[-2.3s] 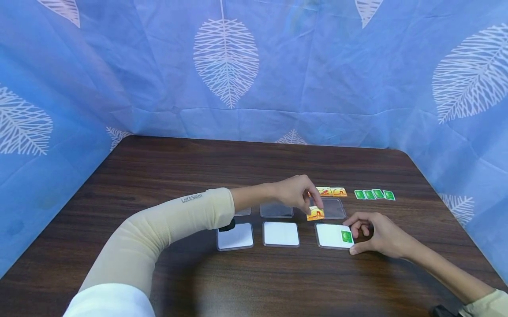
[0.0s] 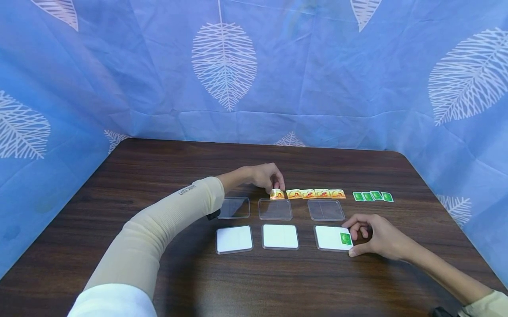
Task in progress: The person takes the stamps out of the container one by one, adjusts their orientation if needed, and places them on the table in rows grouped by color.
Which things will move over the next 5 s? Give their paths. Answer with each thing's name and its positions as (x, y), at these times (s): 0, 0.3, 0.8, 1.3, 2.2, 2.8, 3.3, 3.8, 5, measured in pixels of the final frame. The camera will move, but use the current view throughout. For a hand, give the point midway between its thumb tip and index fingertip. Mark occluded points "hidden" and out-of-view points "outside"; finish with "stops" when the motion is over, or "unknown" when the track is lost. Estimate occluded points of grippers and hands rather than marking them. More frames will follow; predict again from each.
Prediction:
left hand: (282, 193) (282, 193) (283, 193) (302, 195) (328, 239) stops

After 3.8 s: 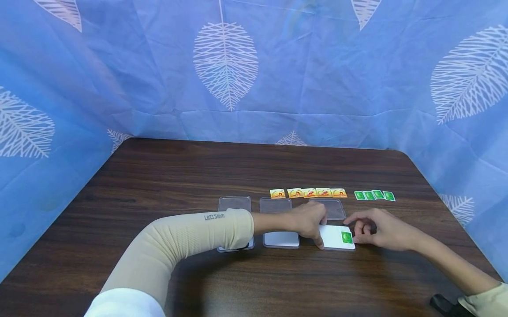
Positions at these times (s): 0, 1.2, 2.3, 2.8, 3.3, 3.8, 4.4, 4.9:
green stamp: (347, 237) (348, 233) (367, 222) (377, 211) (391, 204) (401, 197) stops
right hand: (353, 230) (351, 234) (372, 217) (383, 211) (398, 204) (408, 197) stops

